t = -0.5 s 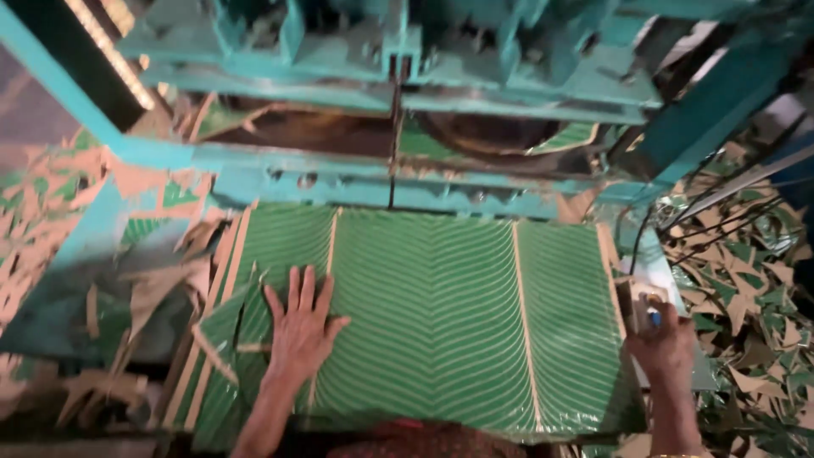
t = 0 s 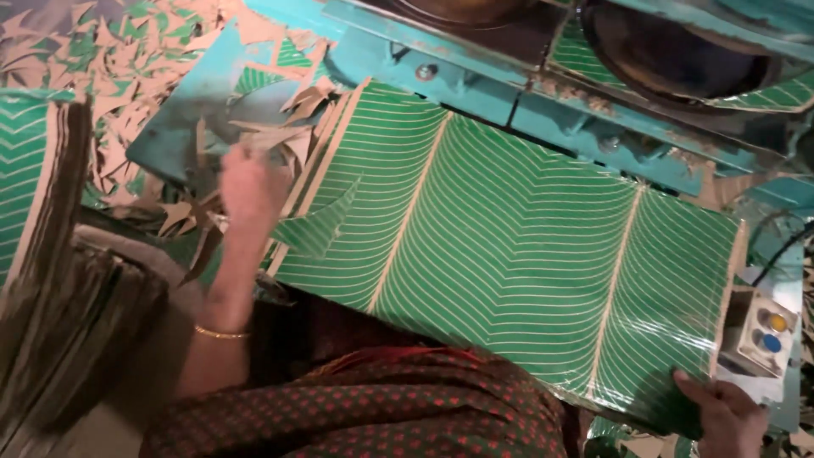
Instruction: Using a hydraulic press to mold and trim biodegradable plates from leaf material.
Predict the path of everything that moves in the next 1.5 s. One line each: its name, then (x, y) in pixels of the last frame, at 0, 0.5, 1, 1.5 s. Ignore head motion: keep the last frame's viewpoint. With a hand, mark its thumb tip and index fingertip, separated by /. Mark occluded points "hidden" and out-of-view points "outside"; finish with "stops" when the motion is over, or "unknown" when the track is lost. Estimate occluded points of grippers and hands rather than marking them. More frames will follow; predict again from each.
green leaf-patterned sheet: (521, 248) (531, 249) (501, 258) (490, 246)
left hand: (286, 175)/(266, 158) (285, 193)/(269, 160) (295, 196)/(285, 200) (305, 207)/(294, 191)
right hand: (686, 383)/(699, 393) (721, 413)/(724, 389) (713, 388)/(720, 380) (687, 388)/(707, 405)

